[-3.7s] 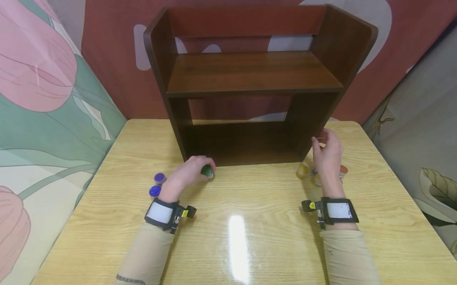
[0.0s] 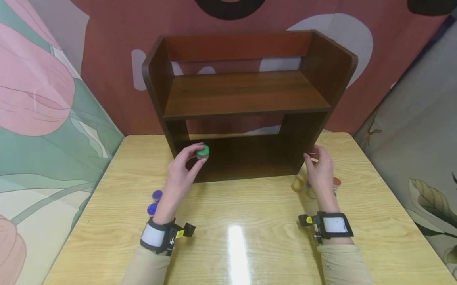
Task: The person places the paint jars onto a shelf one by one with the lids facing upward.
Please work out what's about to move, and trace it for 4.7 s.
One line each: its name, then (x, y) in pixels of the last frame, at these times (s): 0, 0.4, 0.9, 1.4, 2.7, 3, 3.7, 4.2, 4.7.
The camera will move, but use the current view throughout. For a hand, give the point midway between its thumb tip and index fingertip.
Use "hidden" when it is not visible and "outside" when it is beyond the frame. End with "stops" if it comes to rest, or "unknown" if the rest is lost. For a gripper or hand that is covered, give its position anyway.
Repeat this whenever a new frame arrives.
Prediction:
green-lidded paint jar: (203, 152) (201, 148) (198, 143) (198, 137) (193, 112) (192, 107) (194, 99) (194, 97) hidden
left hand: (206, 153) (204, 150) (201, 144) (202, 137) (197, 112) (196, 107) (199, 100) (199, 98) unknown

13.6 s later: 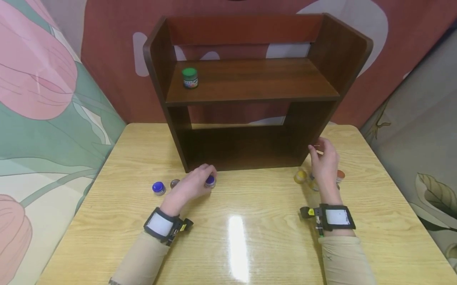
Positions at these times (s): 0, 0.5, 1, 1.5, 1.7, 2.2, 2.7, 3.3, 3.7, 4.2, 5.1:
purple-lidded paint jar: (210, 182) (210, 182) (211, 183) (212, 181) (213, 180) (213, 178) (214, 174) (216, 164) (218, 162) (217, 161) (217, 156)
left hand: (216, 184) (216, 184) (216, 184) (217, 183) (218, 181) (218, 179) (219, 177) (220, 166) (222, 164) (221, 164) (220, 159)

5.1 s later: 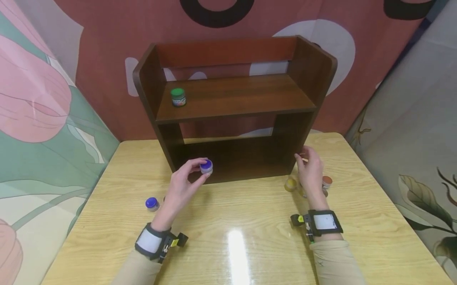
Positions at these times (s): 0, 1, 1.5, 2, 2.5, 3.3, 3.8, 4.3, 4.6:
purple-lidded paint jar: (206, 167) (209, 165) (212, 155) (211, 141) (212, 126) (211, 110) (212, 104) stops
left hand: (209, 169) (212, 167) (214, 157) (213, 143) (215, 129) (214, 111) (216, 104) stops

